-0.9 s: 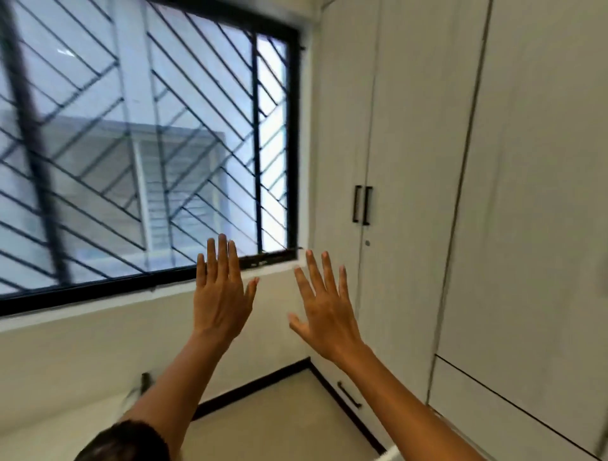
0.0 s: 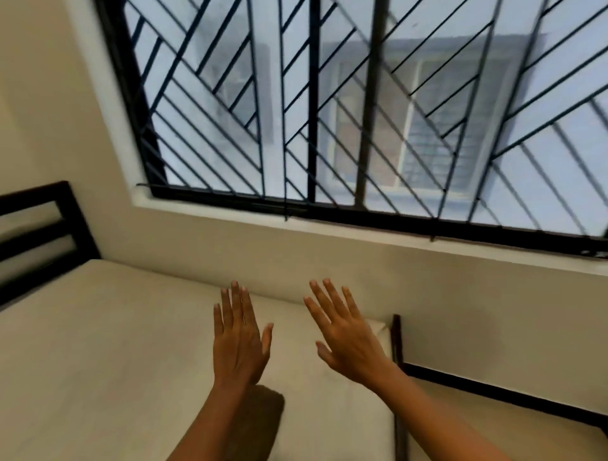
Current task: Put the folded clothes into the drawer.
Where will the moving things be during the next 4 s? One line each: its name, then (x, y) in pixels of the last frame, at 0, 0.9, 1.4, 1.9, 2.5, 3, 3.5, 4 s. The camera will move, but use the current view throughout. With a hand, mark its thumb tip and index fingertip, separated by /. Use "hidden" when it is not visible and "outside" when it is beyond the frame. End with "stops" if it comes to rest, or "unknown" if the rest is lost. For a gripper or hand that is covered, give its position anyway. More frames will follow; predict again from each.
folded olive-brown garment: (253, 423) (246, 424) (260, 380) (442, 312) hidden hidden hidden hidden
left hand: (268, 313)/(238, 284) outside/(242, 440) (243, 432)/(249, 380) (379, 351)/(407, 305) unknown
right hand: (318, 348)/(309, 295) (259, 431)/(246, 417) (293, 402)/(268, 382) (463, 352)/(437, 313) unknown

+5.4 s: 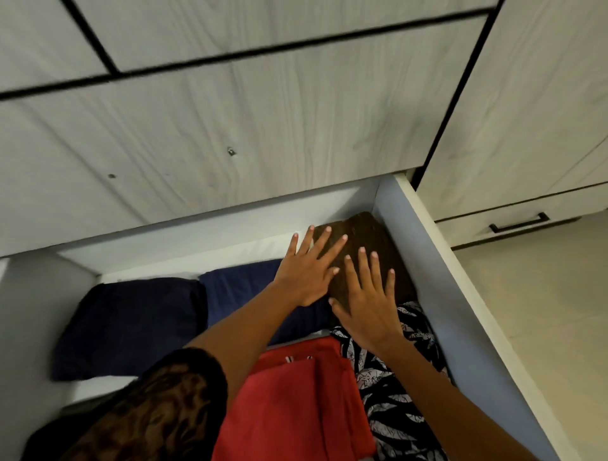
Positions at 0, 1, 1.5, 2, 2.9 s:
wide pale wooden drawer with black handle: (257, 342) (228, 453) (252, 387) (245, 322) (243, 240)
left hand: (337, 263)/(342, 230) outside outside outside (235, 294)/(221, 252)
right hand: (327, 303)/(349, 264) outside outside outside (236, 295)/(223, 251)

